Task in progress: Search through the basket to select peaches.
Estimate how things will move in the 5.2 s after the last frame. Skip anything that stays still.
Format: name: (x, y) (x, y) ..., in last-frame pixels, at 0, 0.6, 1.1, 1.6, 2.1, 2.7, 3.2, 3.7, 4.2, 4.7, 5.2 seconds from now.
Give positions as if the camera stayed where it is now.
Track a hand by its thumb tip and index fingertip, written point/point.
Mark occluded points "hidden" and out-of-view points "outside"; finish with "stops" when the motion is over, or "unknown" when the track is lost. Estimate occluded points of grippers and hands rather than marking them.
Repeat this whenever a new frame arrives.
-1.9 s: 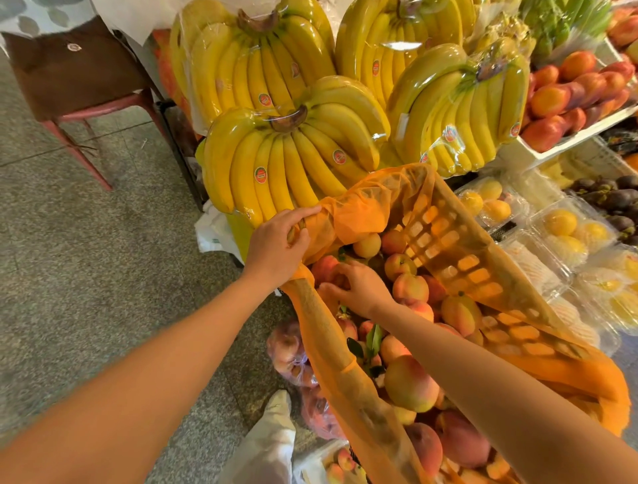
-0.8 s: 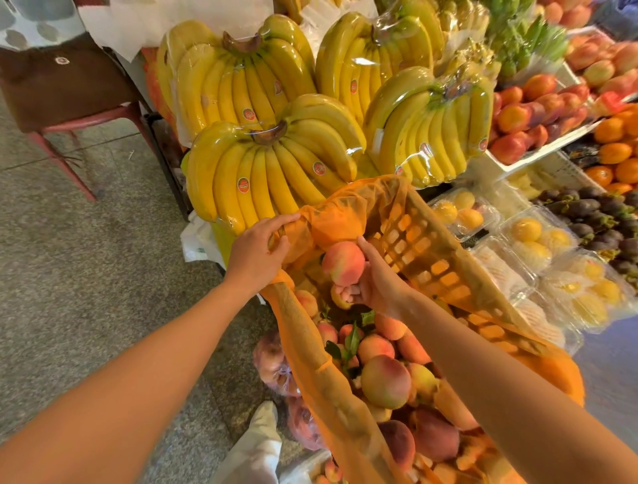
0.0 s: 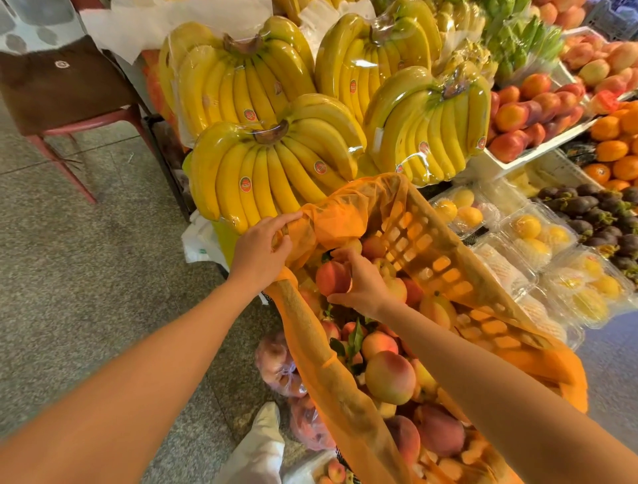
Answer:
small red peach: (332, 277) (320, 274) stops
pale yellow and pink peach: (350, 247) (350, 247) (344, 252) (342, 256) (397, 266) (429, 287) (434, 285) (429, 289) (423, 297) (419, 303) (415, 291)
small orange-red peach: (346, 292) (346, 292) (346, 292) (346, 292) (346, 292) (349, 295) (377, 274) (381, 277) (357, 298) (352, 307) (347, 306)
left hand: (288, 233)/(300, 211) (287, 233)/(299, 212) (285, 231)/(299, 210) (287, 232)/(300, 211) (362, 276)/(369, 270) (355, 298)/(359, 280) (387, 262)/(382, 270) (395, 256)/(394, 277) (374, 306)/(369, 290) (367, 304)/(350, 295) (413, 261)/(401, 291)
right hand: (324, 299)/(332, 257) (310, 280)/(321, 259) (338, 258)/(354, 242) (332, 257)/(349, 256) (410, 252)/(393, 257) (439, 277)/(421, 275) (450, 271)/(425, 275) (443, 272)/(416, 272) (428, 292)/(416, 278) (426, 299)/(416, 286) (420, 291)/(411, 275)

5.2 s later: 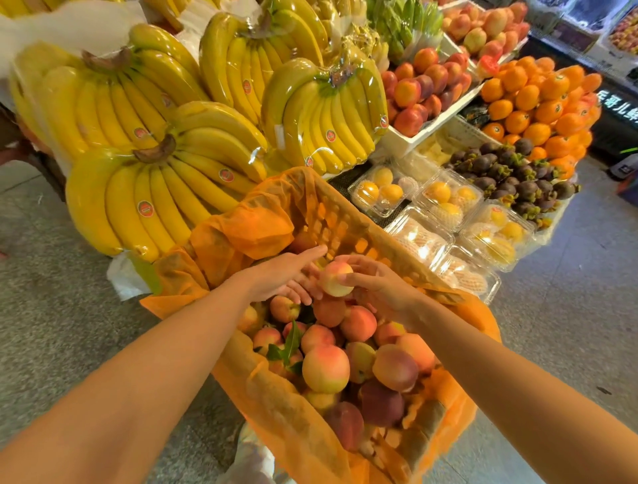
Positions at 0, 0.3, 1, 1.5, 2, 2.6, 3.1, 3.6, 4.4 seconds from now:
pale yellow and pink peach: (336, 278) (304, 283) (258, 317) stops
yellow peach with red blush: hidden hidden hidden (308, 262) (298, 267) (283, 263) (294, 268) (296, 274) (294, 311)
left hand: (327, 251)/(325, 281) (291, 245)/(285, 257) (208, 251)/(206, 221) (238, 236)/(231, 211) (232, 223)/(230, 214) (232, 223)/(230, 214) (230, 219)/(227, 213) (227, 219)/(227, 214) (224, 215)/(225, 217)
right hand: (337, 278)/(330, 263) (302, 285)/(300, 265) (256, 321)/(254, 303) (294, 262)/(307, 253) (287, 274)/(308, 255) (270, 266)/(287, 248) (286, 284)/(292, 251) (292, 277)/(298, 256) (287, 320)/(287, 288)

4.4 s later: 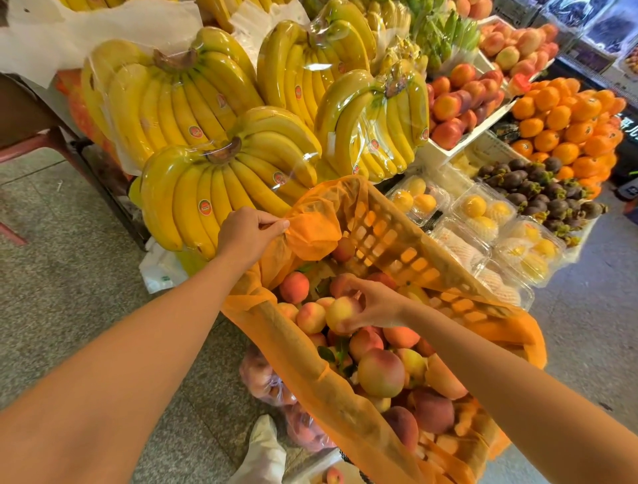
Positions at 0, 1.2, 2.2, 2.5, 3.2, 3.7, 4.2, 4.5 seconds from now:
orange mesh basket liner: (312, 231) (315, 229) (322, 209) (315, 229) stops
small pink-red peach: (343, 248) (337, 254) (360, 265) (373, 274) (372, 305) (339, 280) (323, 270) (316, 278)
left hand: (287, 219)/(284, 221) (308, 224)/(307, 205) (344, 239)/(346, 230) (383, 271)/(370, 264) (337, 273)/(342, 279) (287, 254)/(292, 222) (285, 246)/(288, 221) (278, 244)/(286, 220)
right hand: (339, 324)/(337, 292) (330, 264)/(343, 241) (352, 276)/(363, 249) (360, 292)/(370, 252) (361, 316)/(368, 286) (327, 289)/(339, 262) (317, 278)/(322, 253) (315, 285)/(319, 264)

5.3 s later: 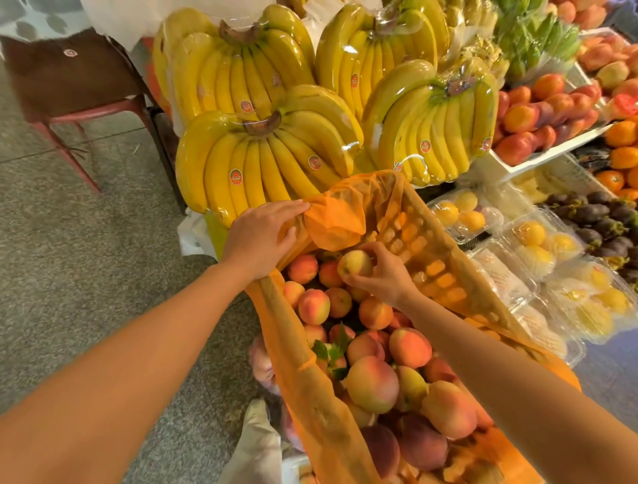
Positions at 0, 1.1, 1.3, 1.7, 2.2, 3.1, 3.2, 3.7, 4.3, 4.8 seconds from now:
pale yellow and pink peach: (313, 306) (313, 305) (306, 288) (284, 274) stops
small orange-red peach: (337, 302) (337, 302) (337, 302) (337, 302) (337, 302) (337, 302) (337, 302) (337, 302) (339, 300) (367, 301)
yellow peach with red blush: (355, 266) (365, 283) (365, 283) (365, 283) (356, 284) hidden hidden hidden hidden hidden
dark red peach: hidden hidden hidden hidden hidden (380, 266) (380, 266) (380, 266) (380, 266) (370, 241)
right hand: (345, 276)/(360, 248) (310, 321)/(307, 282) (301, 298)/(307, 265) (302, 284)/(303, 263) (350, 287)/(360, 274) (338, 285)/(335, 253) (338, 285)/(337, 256) (328, 274)/(333, 248) (335, 310)/(343, 287) (367, 254)/(383, 233)

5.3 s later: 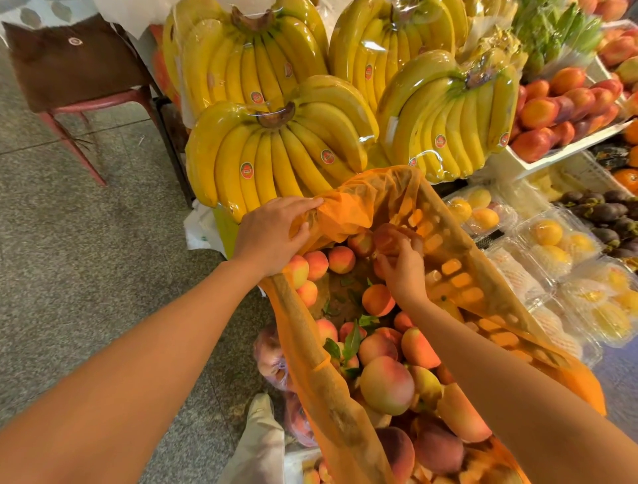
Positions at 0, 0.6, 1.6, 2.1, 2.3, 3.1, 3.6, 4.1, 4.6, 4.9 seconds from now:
small orange-red peach: (378, 299) (378, 299) (382, 300) (340, 296) stops
large pink and green peach: (387, 384) (387, 384) (387, 384) (387, 384) (387, 384) (387, 386) (356, 276) (346, 262) (357, 270) (320, 309)
large dusky orange peach: (464, 411) (464, 411) (464, 411) (464, 411) (464, 411) (463, 411) (387, 291) (368, 259) stops
left hand: (307, 220)/(321, 196) (311, 226)/(322, 207) (381, 316)/(380, 280) (333, 287)/(347, 273) (346, 306)/(349, 287) (396, 413)/(401, 363) (369, 287)/(361, 253) (358, 270)/(348, 242) (355, 243)/(345, 235) (307, 247)/(302, 222)
right hand: (383, 256)/(389, 233) (382, 275)/(387, 251) (457, 277)/(467, 238) (461, 272)/(469, 237) (464, 273)/(464, 240) (468, 440)/(434, 376) (380, 302)/(384, 269) (362, 268)/(370, 241) (353, 286)/(356, 243) (322, 326)/(315, 284)

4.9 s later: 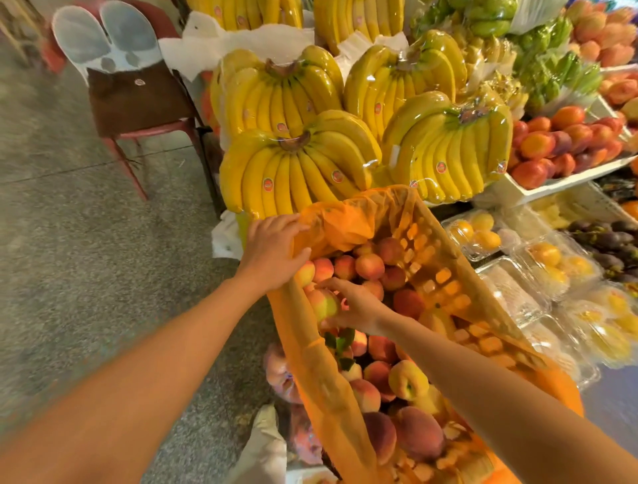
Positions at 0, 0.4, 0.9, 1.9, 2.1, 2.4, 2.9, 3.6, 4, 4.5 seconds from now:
yellow-green peach: (408, 380) (408, 380) (408, 381) (423, 350) (417, 341) (407, 335) (368, 272) (340, 271) (340, 271) hidden
large yellow and pink peach: hidden hidden hidden (362, 378) (364, 361) (365, 347) (342, 240) (315, 233) (341, 247) (321, 268)
left hand: (311, 246)/(309, 226) (307, 254)/(309, 232) (379, 359)/(379, 349) (366, 388)/(373, 359) (372, 369)/(377, 341) (373, 353)/(366, 330) (348, 238)/(338, 227) (318, 234)/(314, 217) (334, 233)/(326, 231) (306, 244)/(304, 228)
right hand: (321, 320)/(319, 283) (328, 322)/(321, 283) (413, 385)/(392, 352) (421, 359)/(414, 322) (414, 351)/(408, 319) (404, 345)/(400, 314) (365, 280)/(369, 255) (343, 252)/(345, 238) (337, 261)/(339, 231) (324, 282)/(325, 251)

